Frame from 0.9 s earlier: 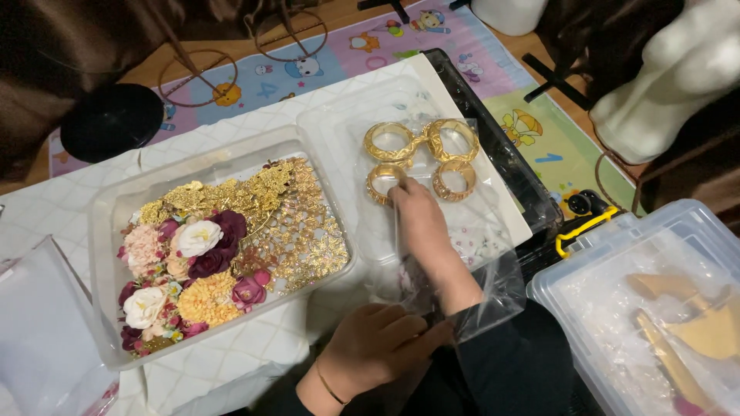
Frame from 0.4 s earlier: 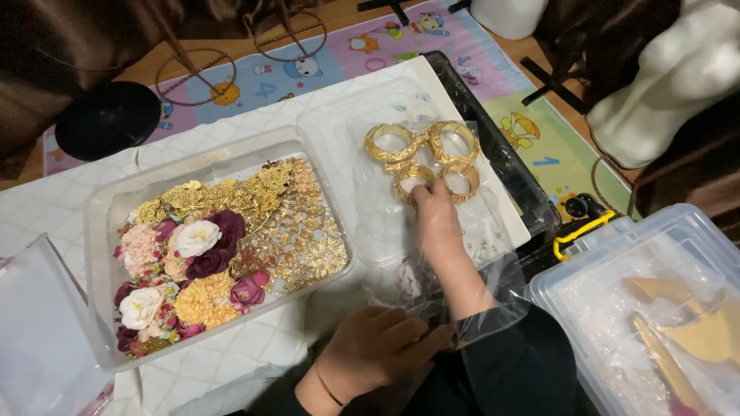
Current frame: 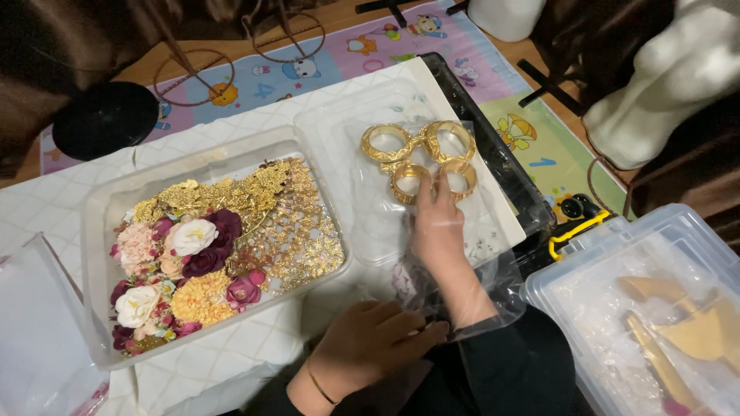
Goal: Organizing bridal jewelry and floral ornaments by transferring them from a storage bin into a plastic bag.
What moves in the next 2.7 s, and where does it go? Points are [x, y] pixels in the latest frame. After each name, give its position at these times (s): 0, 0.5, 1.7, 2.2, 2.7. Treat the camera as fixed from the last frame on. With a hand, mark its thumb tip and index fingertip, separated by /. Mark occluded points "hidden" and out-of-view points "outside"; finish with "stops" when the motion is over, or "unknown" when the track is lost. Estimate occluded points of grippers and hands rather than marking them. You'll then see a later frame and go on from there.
small gold patterned bangle: [410, 184] [402, 188] [390, 191] stops
clear plastic bag: [437, 229] [437, 232] [414, 231] [417, 236] [424, 247]
left hand: [424, 354]/[445, 327] [426, 361]/[445, 324] [420, 349]/[431, 326] [413, 346]/[427, 320] [413, 347]/[425, 311]
right hand: [413, 218]/[424, 177] [415, 214]/[425, 173] [413, 244]/[424, 195] [439, 348]/[440, 291] [532, 230]/[515, 215]

